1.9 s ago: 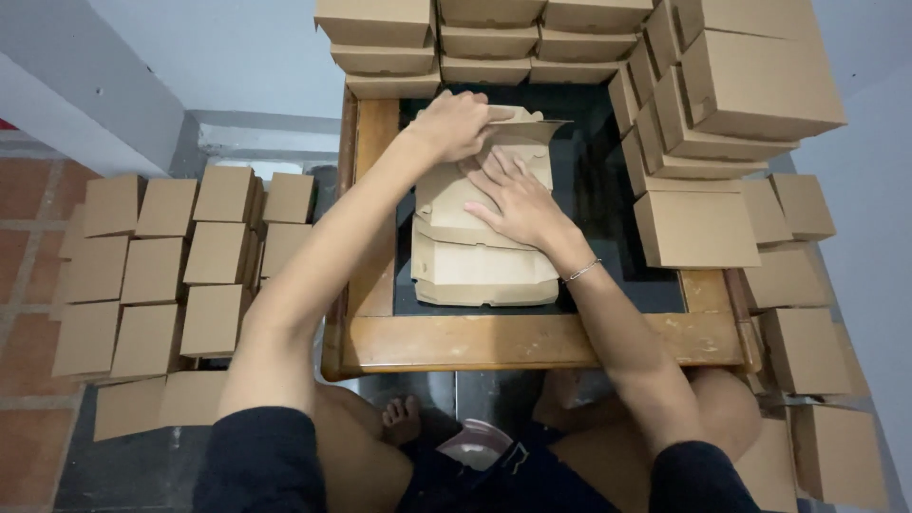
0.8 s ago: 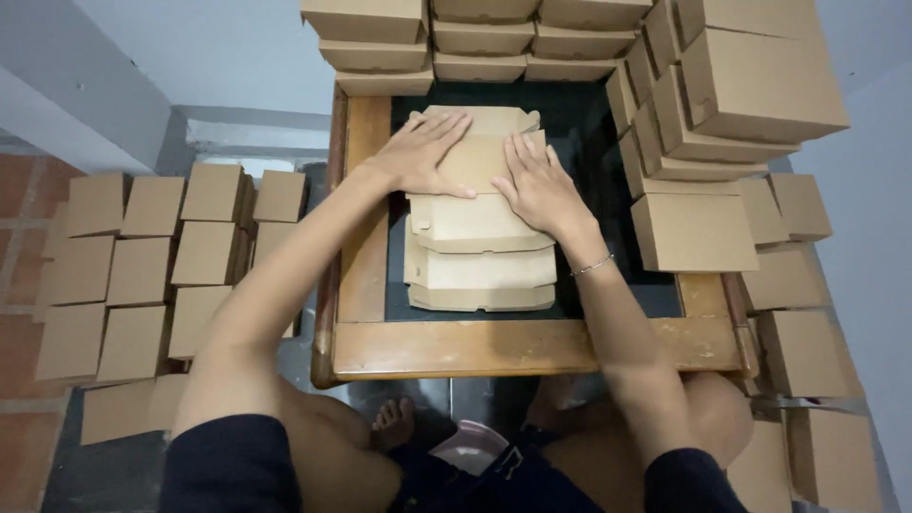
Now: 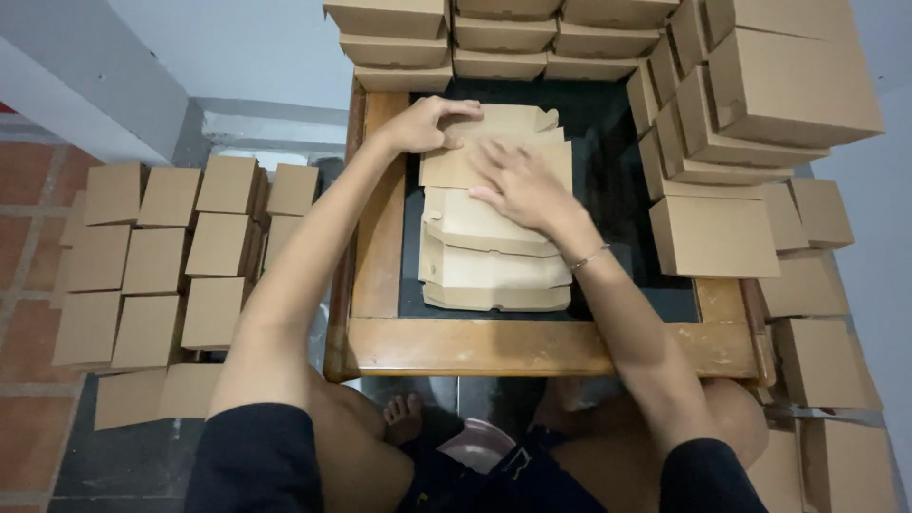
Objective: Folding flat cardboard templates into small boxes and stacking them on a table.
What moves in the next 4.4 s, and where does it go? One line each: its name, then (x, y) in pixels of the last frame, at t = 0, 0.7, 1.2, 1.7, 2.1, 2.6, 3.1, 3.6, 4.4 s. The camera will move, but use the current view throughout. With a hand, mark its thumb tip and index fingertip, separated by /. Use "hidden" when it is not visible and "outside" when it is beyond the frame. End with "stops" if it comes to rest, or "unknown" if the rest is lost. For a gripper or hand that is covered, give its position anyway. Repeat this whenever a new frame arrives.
brown cardboard box template: (494, 182) (486, 178) (487, 181) (490, 182) (488, 181) (493, 182) (496, 180) (490, 167) (493, 154)
left hand: (463, 145)/(485, 116) (456, 149)/(480, 124) (490, 194)/(456, 130) (497, 206)/(466, 157) (476, 214)/(449, 168) (504, 222)/(487, 188) (492, 191)/(505, 145) (453, 119)/(488, 119) (482, 115)/(516, 91)
right hand: (466, 192)/(469, 159) (511, 178)/(503, 157) (524, 166)/(518, 155) (509, 175)/(501, 162) (520, 169)/(514, 158) (521, 156)/(515, 154) (557, 125)/(540, 127) (580, 119)/(558, 123) (488, 192)/(494, 153)

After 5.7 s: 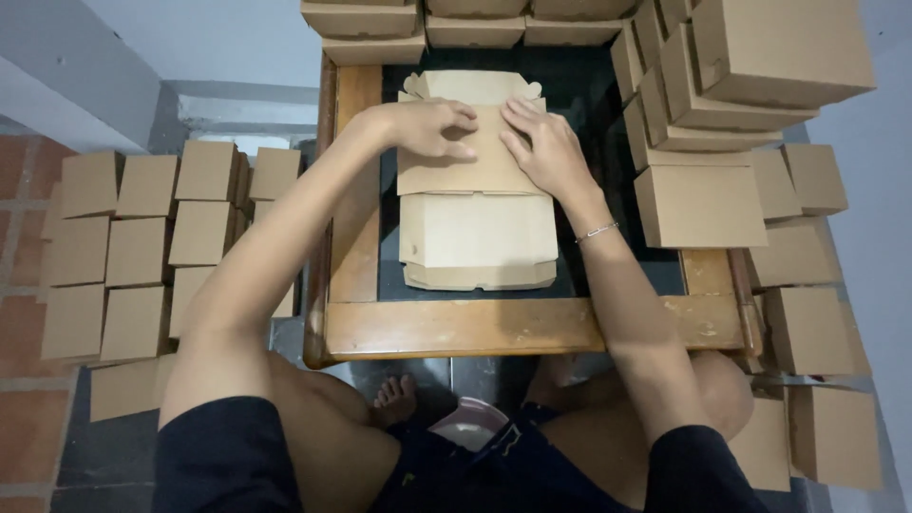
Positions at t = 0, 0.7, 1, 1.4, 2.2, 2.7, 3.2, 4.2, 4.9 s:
left hand: (476, 153)/(471, 129) (503, 205)/(513, 159) (499, 209)/(503, 187) (476, 165)/(463, 151) (484, 157)/(450, 115) (491, 162)/(472, 114) (525, 162)/(509, 126) (516, 175)/(490, 114) (484, 211)/(461, 113)
right hand: (504, 132)/(501, 111) (494, 127)/(495, 117) (432, 129)/(430, 112) (503, 147)/(498, 116) (512, 137)/(509, 116) (526, 135)/(522, 104) (540, 129)/(542, 81) (539, 130)/(534, 92) (536, 123)/(529, 97)

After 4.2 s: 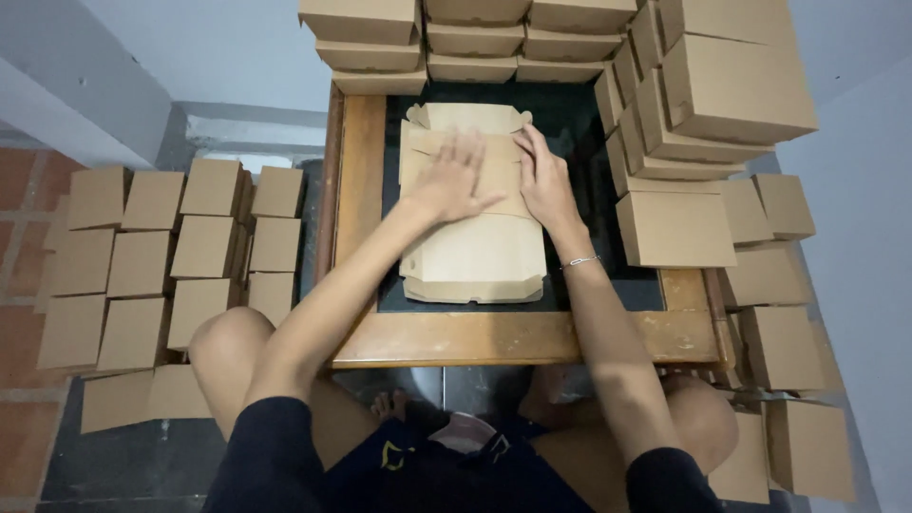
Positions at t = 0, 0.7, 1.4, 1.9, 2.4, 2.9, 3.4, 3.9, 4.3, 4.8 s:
brown cardboard box template: (472, 172) (472, 174) (475, 165) (480, 147) (482, 76) (497, 88) (480, 151) (475, 173) (478, 175) (481, 165)
left hand: (506, 198)/(482, 140) (475, 231)/(456, 139) (468, 174)/(474, 161) (440, 140)/(461, 127) (412, 94)/(413, 84) (451, 133)/(440, 114) (352, 105)/(437, 98) (430, 139)/(432, 120) (426, 142)/(432, 111) (418, 138)/(425, 127)
right hand: (528, 157)/(523, 123) (524, 151)/(519, 127) (625, 134)/(575, 127) (544, 139)/(538, 151) (522, 158)/(552, 119) (568, 149)/(545, 125) (534, 155)/(537, 160) (526, 153)/(530, 150) (539, 145)/(554, 124) (553, 136)/(539, 128)

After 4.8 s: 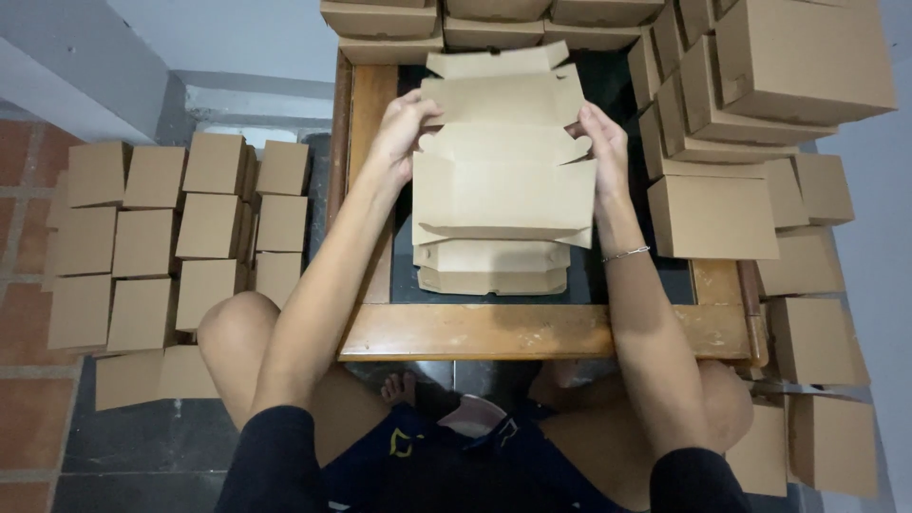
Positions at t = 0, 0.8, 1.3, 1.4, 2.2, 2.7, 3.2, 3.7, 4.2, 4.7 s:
brown cardboard box template: (503, 143) (490, 163) (492, 159) (494, 156) (495, 181) (493, 183) (494, 188) stops
left hand: (436, 111)/(443, 99) (440, 93)/(429, 58) (427, 97)/(427, 60) (428, 89)/(424, 49) (427, 120)/(428, 77) (436, 105)/(445, 86) (448, 115)/(451, 87) (426, 111)/(451, 93) (425, 115)/(450, 105) (434, 116)/(453, 109)
right hand: (584, 111)/(568, 101) (543, 145)/(560, 107) (560, 128)/(586, 89) (565, 122)/(591, 84) (544, 153)/(560, 105) (547, 142)/(572, 93) (553, 138)/(558, 101) (558, 134)/(562, 97) (558, 135)/(553, 118) (551, 136)/(548, 121)

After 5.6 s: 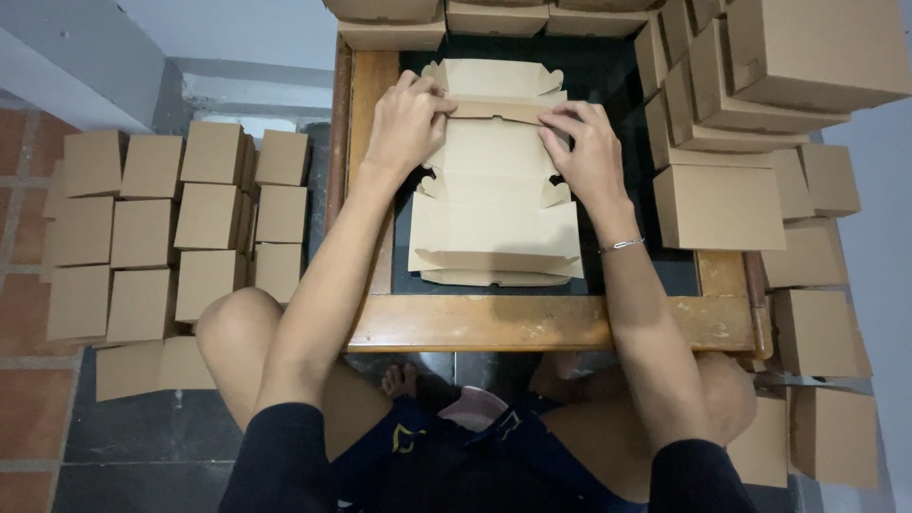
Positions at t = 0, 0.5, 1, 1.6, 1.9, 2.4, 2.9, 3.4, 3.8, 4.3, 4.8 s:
left hand: (437, 109)/(448, 105) (478, 135)/(457, 118) (522, 171)/(515, 118) (536, 196)/(544, 137) (532, 194)/(546, 140) (529, 193)/(536, 152) (527, 191)/(526, 145) (499, 151)/(467, 134) (544, 153)/(531, 107) (503, 140)/(499, 100) (494, 93)/(493, 94)
right hand: (545, 133)/(544, 119) (543, 133)/(543, 121) (540, 131)/(540, 122) (560, 128)/(540, 114) (560, 127)/(536, 122) (530, 116)/(507, 121) (518, 133)/(501, 116) (543, 142)/(545, 117) (549, 136)/(549, 113) (553, 131)/(551, 112) (575, 108)/(566, 99)

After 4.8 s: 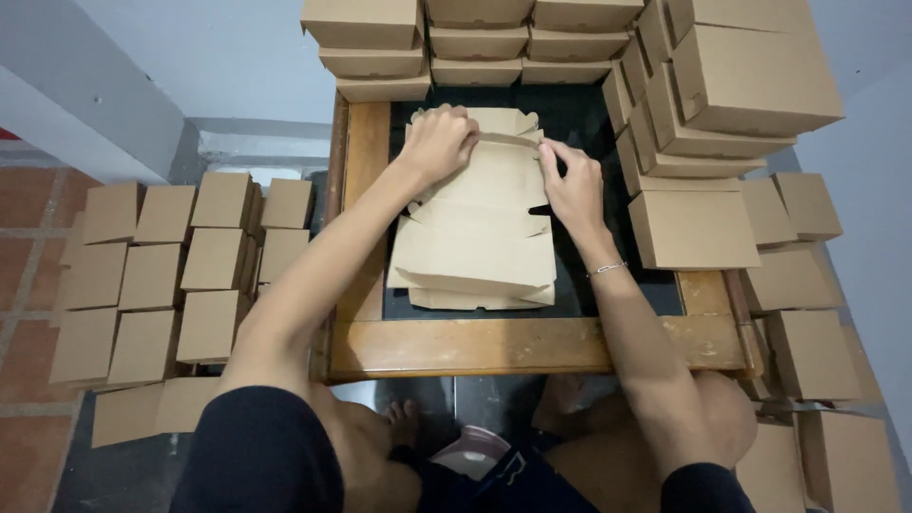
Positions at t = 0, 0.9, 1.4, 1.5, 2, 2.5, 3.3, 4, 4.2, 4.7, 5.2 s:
brown cardboard box template: (477, 214) (516, 119) (506, 119) (502, 125) (508, 137) (516, 144) stops
left hand: (474, 137)/(474, 138) (395, 21)/(392, 8) (415, 135)/(419, 104) (422, 149)/(424, 112) (447, 175)/(424, 117) (467, 184)/(455, 171) (446, 211)/(452, 171) (440, 187)/(450, 141) (440, 187)/(449, 142) (438, 187)/(446, 138) (456, 186)/(453, 153)
right hand: (546, 147)/(538, 140) (578, 157)/(565, 159) (598, 178)/(598, 104) (600, 178)/(615, 99) (557, 168)/(568, 115) (514, 146)/(519, 144) (467, 200)/(465, 194) (445, 217)/(431, 190) (453, 219)/(446, 196) (445, 224)/(438, 191) (499, 184)/(493, 184)

